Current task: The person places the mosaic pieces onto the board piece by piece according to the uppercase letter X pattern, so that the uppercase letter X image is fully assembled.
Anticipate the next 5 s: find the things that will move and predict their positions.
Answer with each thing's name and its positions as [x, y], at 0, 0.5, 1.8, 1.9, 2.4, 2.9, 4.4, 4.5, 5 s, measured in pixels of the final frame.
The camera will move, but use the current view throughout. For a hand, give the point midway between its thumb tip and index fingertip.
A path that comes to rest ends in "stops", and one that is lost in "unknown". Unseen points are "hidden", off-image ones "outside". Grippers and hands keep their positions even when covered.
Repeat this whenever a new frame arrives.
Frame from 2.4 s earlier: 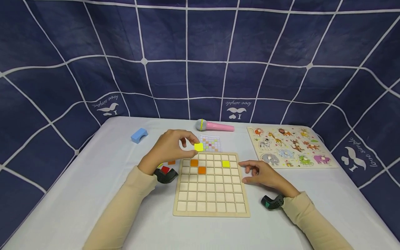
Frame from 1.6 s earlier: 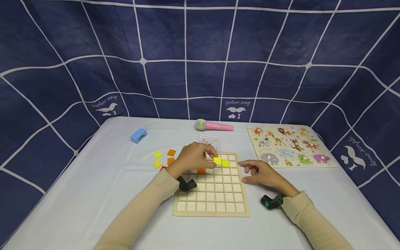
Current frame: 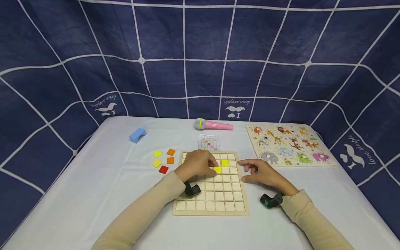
red square mosaic tile: [163, 169] [163, 169] [163, 169] [163, 169] [163, 169] [163, 172] [186, 170] [187, 170] [200, 170]
left hand: [215, 174] [211, 171] [158, 167] [157, 169] [157, 174] [156, 176] [178, 175] [181, 175] [193, 174]

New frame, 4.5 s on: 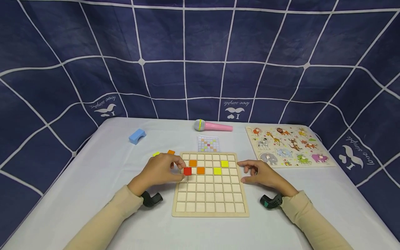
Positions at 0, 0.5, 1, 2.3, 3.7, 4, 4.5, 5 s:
red square mosaic tile: [188, 171] [200, 171] [212, 170] [209, 178] stops
left hand: [181, 176] [193, 175] [206, 174] [203, 181] [189, 160] [170, 149] [153, 149] [151, 154]

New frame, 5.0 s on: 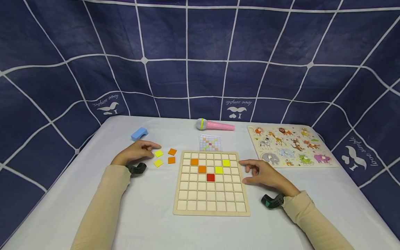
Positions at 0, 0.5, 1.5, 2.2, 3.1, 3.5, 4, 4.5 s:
yellow square mosaic tile: [159, 153] [159, 153] [160, 153] [167, 143] [194, 170] [200, 178] [202, 185] [202, 185]
left hand: [153, 153] [154, 155] [154, 155] [162, 146] [189, 174] [196, 183] [198, 189] [198, 189]

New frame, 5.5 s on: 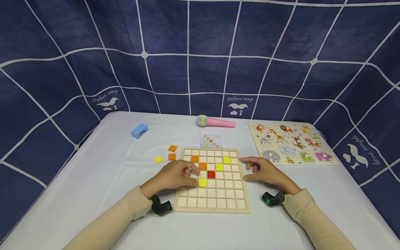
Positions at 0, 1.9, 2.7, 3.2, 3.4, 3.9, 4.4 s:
orange square mosaic tile: [172, 157] [172, 157] [178, 154] [187, 159] [189, 161] [200, 167] [214, 174]
left hand: [195, 181] [166, 160] [172, 157] [180, 162] [184, 164] [194, 171] [209, 180]

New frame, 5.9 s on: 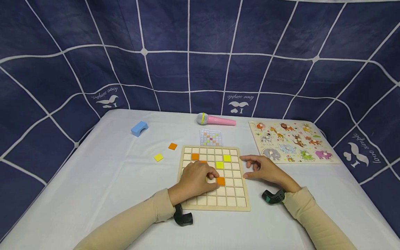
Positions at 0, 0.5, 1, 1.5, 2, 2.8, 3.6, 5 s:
yellow square mosaic tile: [159, 158] [159, 158] [159, 158] [159, 158] [159, 158] [159, 158] [160, 160] [190, 175]
left hand: [216, 185] [218, 184] [216, 176] [199, 163] [169, 150] [152, 157] [153, 162] [183, 178]

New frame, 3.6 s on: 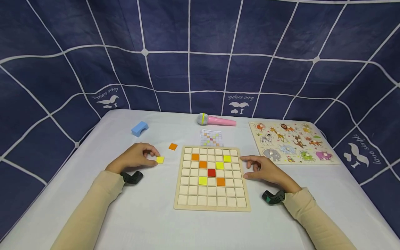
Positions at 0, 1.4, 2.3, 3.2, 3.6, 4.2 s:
yellow square mosaic tile: [160, 160] [190, 175] [193, 188] stops
left hand: [153, 162] [183, 178] [186, 193] [186, 193] [183, 171] [167, 141]

